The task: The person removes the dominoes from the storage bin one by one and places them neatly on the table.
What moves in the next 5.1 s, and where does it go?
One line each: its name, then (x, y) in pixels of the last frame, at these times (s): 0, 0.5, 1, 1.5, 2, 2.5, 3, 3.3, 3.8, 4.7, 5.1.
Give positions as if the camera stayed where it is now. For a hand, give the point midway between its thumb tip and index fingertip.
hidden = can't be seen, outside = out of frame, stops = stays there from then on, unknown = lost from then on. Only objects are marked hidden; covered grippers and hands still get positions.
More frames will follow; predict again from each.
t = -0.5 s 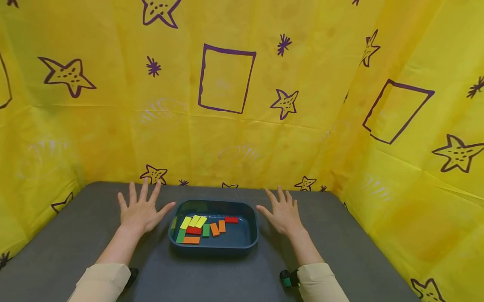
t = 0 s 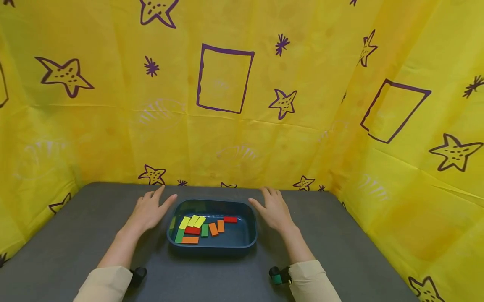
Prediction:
red domino: (231, 220) (231, 220) (231, 220) (231, 220) (231, 220) (227, 221) (227, 222) (227, 222) (226, 222) (229, 209) (241, 196)
left hand: (165, 192) (172, 205) stops
right hand: (251, 195) (234, 200) (226, 208) (227, 214) (227, 220) (226, 224) (226, 227) (226, 227) (226, 226) (228, 213) (240, 200)

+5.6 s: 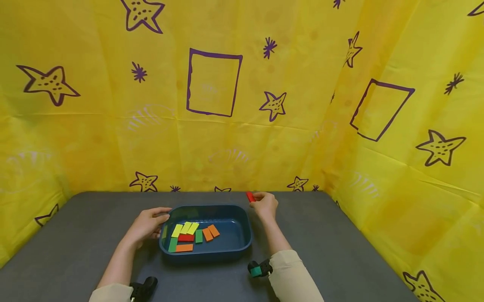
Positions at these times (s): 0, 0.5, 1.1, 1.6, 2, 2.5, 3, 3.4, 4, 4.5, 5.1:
red domino: (250, 197) (254, 203) (254, 209) (254, 211) stops
right hand: (249, 201) (253, 207) (252, 213) (252, 216) (251, 216) (251, 215) (252, 206) (247, 198) (227, 201) (214, 211) (208, 222)

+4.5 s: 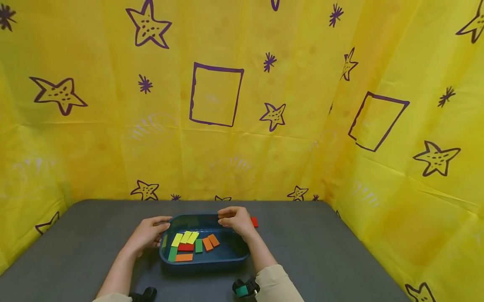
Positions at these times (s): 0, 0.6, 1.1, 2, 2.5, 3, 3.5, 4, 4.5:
orange domino: (213, 241) (213, 241) (213, 241) (213, 241) (213, 241) (214, 240) (215, 235) (216, 231) (220, 222)
right hand: (215, 219) (208, 229) (207, 235) (210, 243) (211, 244) (211, 245) (212, 241) (212, 235) (215, 224)

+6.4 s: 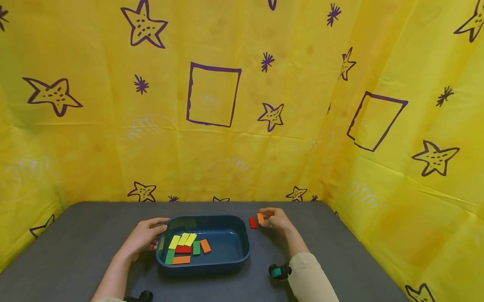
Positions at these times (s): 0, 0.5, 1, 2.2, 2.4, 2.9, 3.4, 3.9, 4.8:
right hand: (258, 220) (259, 223) (259, 223) (258, 220) (256, 215) (243, 208) (226, 215) (205, 228) (200, 245)

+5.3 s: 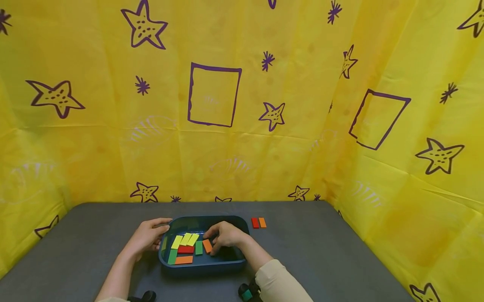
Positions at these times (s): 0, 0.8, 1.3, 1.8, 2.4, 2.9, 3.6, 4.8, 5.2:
orange domino: (208, 246) (209, 237) (209, 234) (215, 222) (239, 206) (261, 205) (268, 217) (268, 222) (268, 222)
right hand: (204, 250) (204, 242) (204, 238) (211, 224) (235, 206) (258, 206) (269, 219) (270, 226) (271, 224)

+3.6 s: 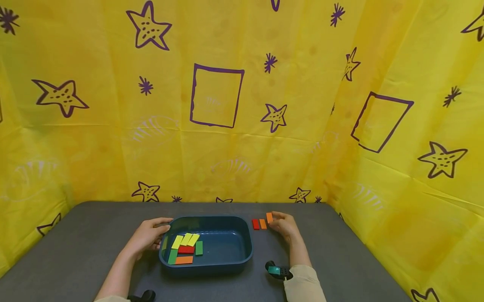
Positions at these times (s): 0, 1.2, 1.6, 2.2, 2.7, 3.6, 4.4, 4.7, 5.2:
right hand: (269, 220) (271, 227) (272, 225) (261, 215) (245, 211) (209, 226) (195, 249) stops

